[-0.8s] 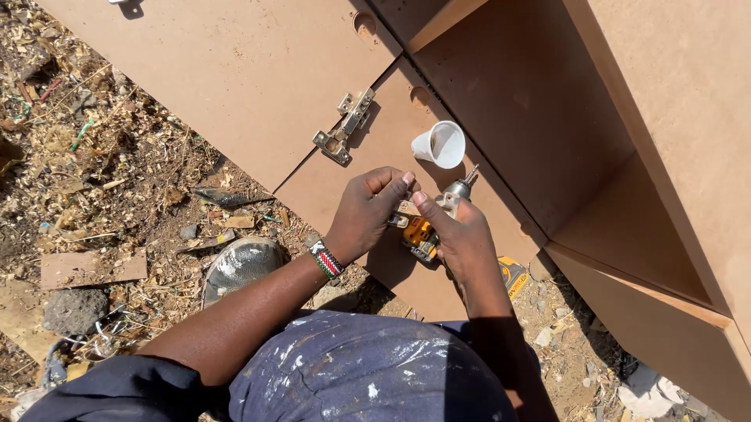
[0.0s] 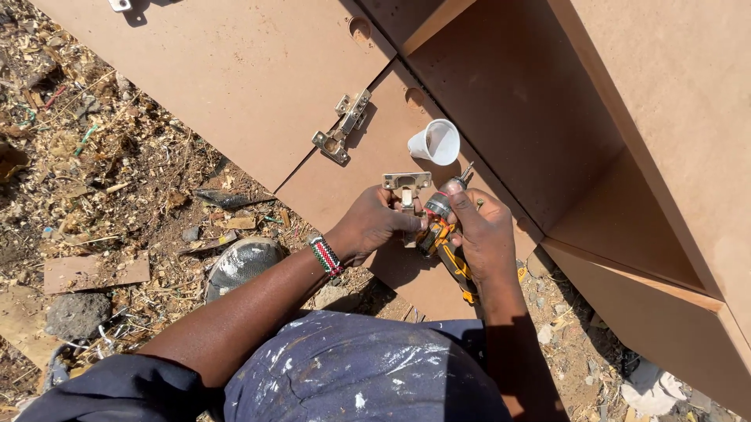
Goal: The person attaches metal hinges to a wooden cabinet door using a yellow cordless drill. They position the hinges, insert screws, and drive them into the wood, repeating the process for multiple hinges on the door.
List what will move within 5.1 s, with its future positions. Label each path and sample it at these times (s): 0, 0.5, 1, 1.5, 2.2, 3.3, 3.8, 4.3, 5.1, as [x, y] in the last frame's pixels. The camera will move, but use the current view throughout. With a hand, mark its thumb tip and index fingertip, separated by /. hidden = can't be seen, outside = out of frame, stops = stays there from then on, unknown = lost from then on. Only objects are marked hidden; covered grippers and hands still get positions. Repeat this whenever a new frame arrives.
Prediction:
metal cabinet hinge: [407, 197] [413, 186] [422, 206] [422, 206] [414, 228] [427, 205] [419, 191] [427, 185] [441, 200]
long brass screw: [479, 205] [462, 205] [481, 200] [465, 204] [441, 217] hidden [489, 206] [522, 210] [503, 217]
left hand: [441, 214]/[428, 209] [393, 145]/[419, 158] [423, 169]/[432, 195] [424, 173]/[419, 207] [409, 155]/[406, 189] [425, 187]/[418, 199] [412, 165]/[436, 162] [414, 169]/[437, 151] [432, 190]/[458, 166]
right hand: [449, 186]/[449, 214] [416, 211]/[428, 207] [449, 192]/[449, 194] [428, 200]/[440, 212] [405, 222]/[420, 234] [445, 212]/[454, 178] [475, 210]/[444, 231] [515, 208]/[464, 207] [477, 210]/[471, 204]

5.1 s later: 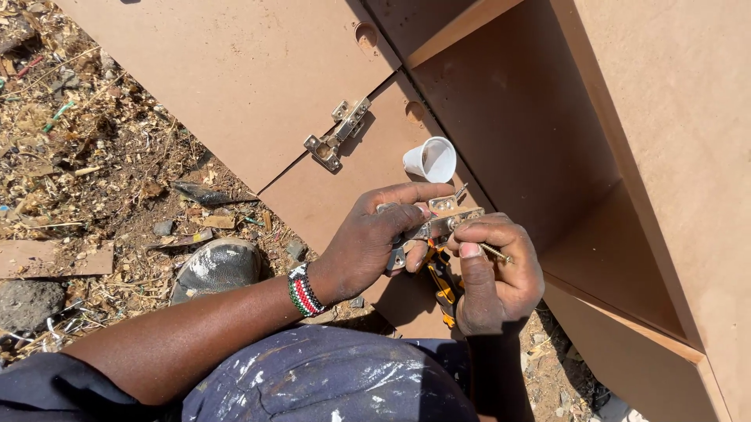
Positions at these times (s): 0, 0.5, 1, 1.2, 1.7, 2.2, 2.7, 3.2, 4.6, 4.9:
long brass screw: [494, 251] [484, 238] [477, 233] [468, 230] [460, 226] [455, 227] [459, 226] [454, 229] [463, 229] [461, 231]
left hand: [423, 214]/[453, 191] [420, 211]/[453, 187] [420, 210]/[451, 191] [420, 209]/[452, 188] [416, 210]/[450, 186] [408, 212]/[445, 185] [404, 216]/[441, 187] stops
right hand: [468, 241]/[462, 232] [453, 226]/[453, 220] [454, 221]/[449, 218] [448, 220]/[444, 217] [449, 221]/[444, 212] [444, 220]/[438, 217] [448, 219]/[442, 215] [440, 221]/[434, 221] [450, 221]/[443, 217] [448, 223]/[440, 221]

